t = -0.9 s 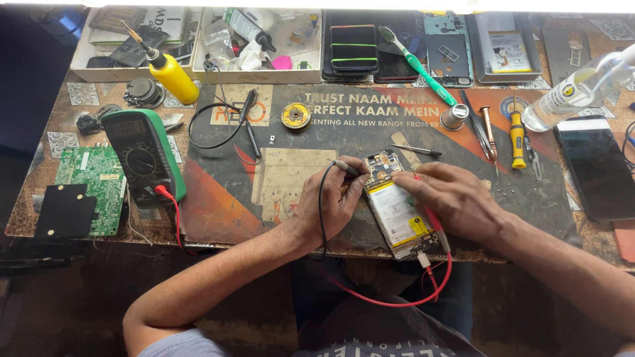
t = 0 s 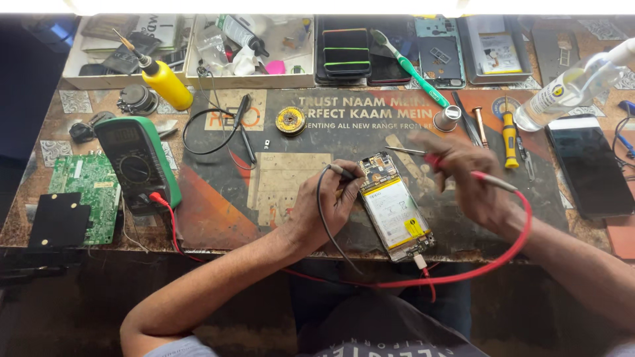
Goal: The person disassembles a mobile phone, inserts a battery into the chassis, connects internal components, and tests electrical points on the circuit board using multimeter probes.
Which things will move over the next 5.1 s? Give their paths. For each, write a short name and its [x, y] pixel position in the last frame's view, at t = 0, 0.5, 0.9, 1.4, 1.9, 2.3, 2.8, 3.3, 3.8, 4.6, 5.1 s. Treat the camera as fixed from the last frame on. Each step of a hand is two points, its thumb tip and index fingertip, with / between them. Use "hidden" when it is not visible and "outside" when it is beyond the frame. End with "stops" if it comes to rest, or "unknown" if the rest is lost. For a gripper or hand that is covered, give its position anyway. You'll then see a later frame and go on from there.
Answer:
red multimeter probe: [474, 175] [444, 172] [436, 174] [435, 173] [441, 168] [440, 168] [439, 168] [440, 168] [441, 170] [437, 170] [437, 166]
right hand: [441, 155]/[418, 136] [405, 177]/[402, 172] [401, 182]/[397, 180] [400, 182]/[396, 178] [402, 178]/[398, 174] [402, 179]/[398, 174] [401, 179]/[397, 175] [401, 180]/[398, 175] [403, 177]/[401, 177] [400, 177]/[396, 177] [399, 177]/[396, 175]

